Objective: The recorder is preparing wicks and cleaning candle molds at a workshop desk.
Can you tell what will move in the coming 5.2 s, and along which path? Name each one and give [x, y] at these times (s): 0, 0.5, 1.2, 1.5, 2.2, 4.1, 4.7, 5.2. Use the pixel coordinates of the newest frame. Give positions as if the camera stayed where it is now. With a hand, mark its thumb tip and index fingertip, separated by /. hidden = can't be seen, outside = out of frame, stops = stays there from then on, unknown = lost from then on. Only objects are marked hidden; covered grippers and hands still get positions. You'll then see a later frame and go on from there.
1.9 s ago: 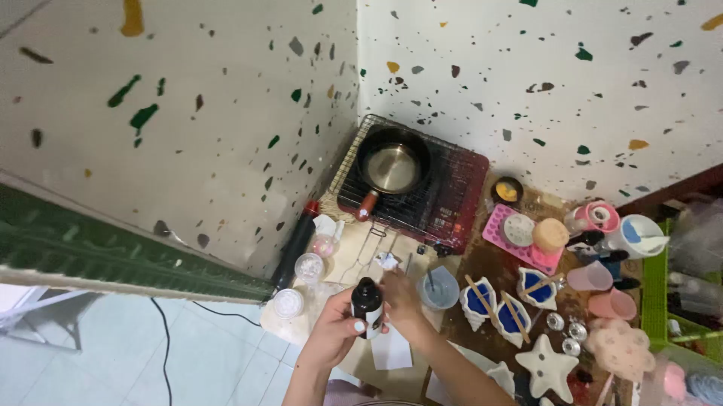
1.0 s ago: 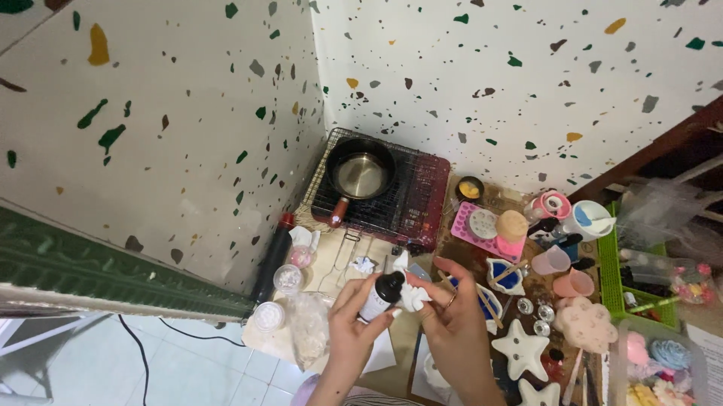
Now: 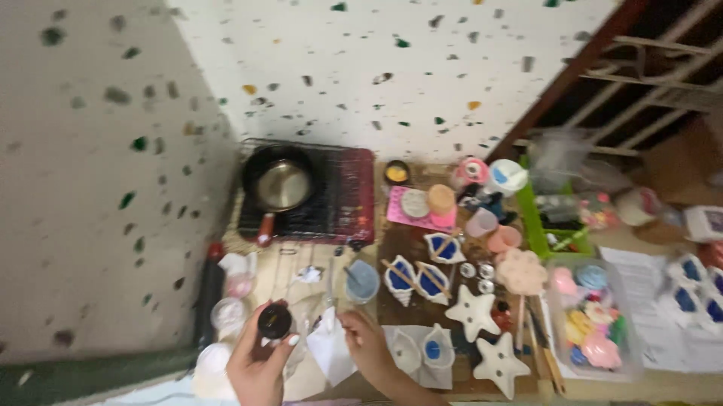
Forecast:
dark bottle with white label: [273, 323] [312, 313] [403, 324] [407, 335] [404, 338] [486, 190] hidden hidden
small black bottle cap: [502, 307] [502, 307] [428, 322] [418, 332] [412, 335] hidden hidden hidden
translucent cup of light blue wax: [361, 282] [361, 282] [361, 282] [361, 282] [361, 282] [361, 282] [344, 280] [345, 278]
left hand: [295, 337]/[269, 303] [329, 332]/[312, 292] [407, 346]/[403, 303] [413, 355]/[403, 315] [409, 361]/[405, 316] [325, 346]/[320, 338] [357, 302]/[331, 270] [357, 295]/[331, 274]
right hand: [348, 334]/[341, 319] [514, 312]/[519, 304] [452, 331]/[443, 314] [424, 325]/[449, 323] [424, 330]/[440, 327] [482, 196]/[486, 187] [348, 281]/[351, 277] [352, 281]/[348, 275]

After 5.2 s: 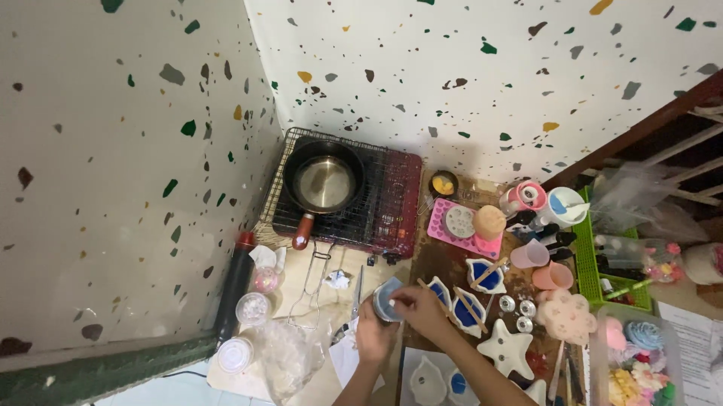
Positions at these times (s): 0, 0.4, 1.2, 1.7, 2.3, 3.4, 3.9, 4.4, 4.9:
left hand: [398, 320]/[374, 292] [391, 328]/[371, 296] [371, 340]/[378, 304] [370, 339]/[379, 305] [370, 338]/[378, 303] [365, 342]/[363, 317] [362, 344]/[359, 321] stops

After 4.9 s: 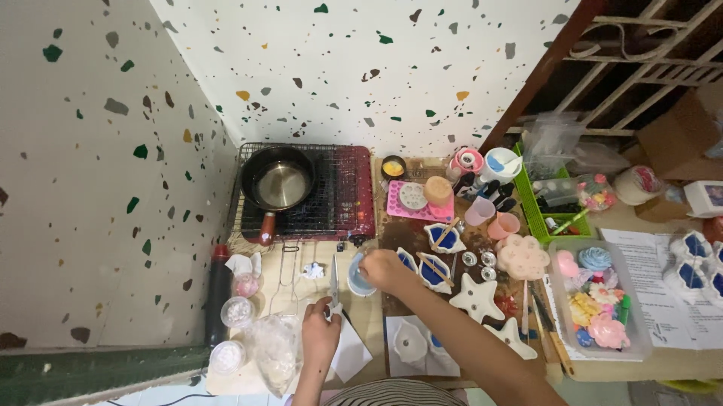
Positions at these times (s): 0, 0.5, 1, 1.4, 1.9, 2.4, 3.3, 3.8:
thin metal stirring spoon: [360, 271] [364, 273] [366, 270] [364, 268] [362, 268] [362, 269] [415, 282] [457, 271]
left hand: [333, 316]/[329, 298] [363, 315]/[354, 282] [354, 325]/[352, 310] [349, 339]/[350, 326] [346, 341]/[349, 331] [345, 341]/[348, 331] [342, 340]/[345, 330] [340, 348]/[343, 338]
right hand: [361, 272]/[364, 270] [366, 276]/[369, 273] [368, 272]/[372, 272] [366, 272]/[371, 271] [366, 272]/[371, 271] [368, 274]/[372, 273] [402, 300]/[398, 291] [420, 291]/[419, 287]

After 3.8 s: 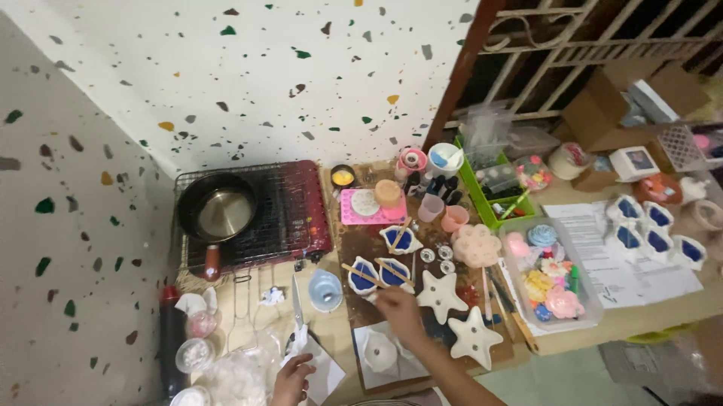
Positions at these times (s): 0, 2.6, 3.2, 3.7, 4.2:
thin metal stirring spoon: [412, 274] [424, 257] [420, 248] stops
left hand: [309, 367]/[312, 355] [334, 358]/[330, 351] [404, 258]/[393, 218] [399, 258]/[399, 221] [391, 253]/[396, 221]
right hand: [378, 300]/[377, 295] [417, 265]/[428, 268] stops

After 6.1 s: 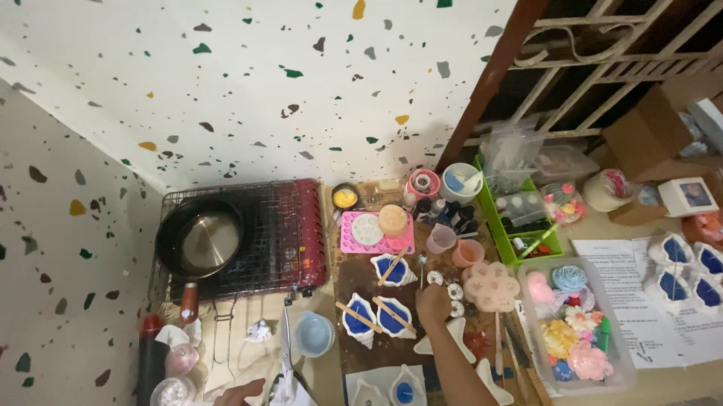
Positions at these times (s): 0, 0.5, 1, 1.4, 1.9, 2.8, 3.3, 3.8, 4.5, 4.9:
translucent cup of light blue wax: [314, 335] [314, 335] [314, 335] [314, 335] [299, 338] [294, 338] [292, 342] [290, 345] [287, 351] [287, 351]
thin metal stirring spoon: [421, 273] [427, 273] [428, 267] [381, 341] [297, 335] [286, 346] [293, 341] stops
right hand: [419, 291]/[428, 293] [418, 287]/[432, 292] [439, 284]/[434, 279] [382, 362]/[379, 341] [299, 334]/[303, 328] [292, 350]/[291, 347] [294, 346]/[297, 342] [299, 344]/[305, 341] [293, 340]/[298, 339] [296, 337]/[302, 335]

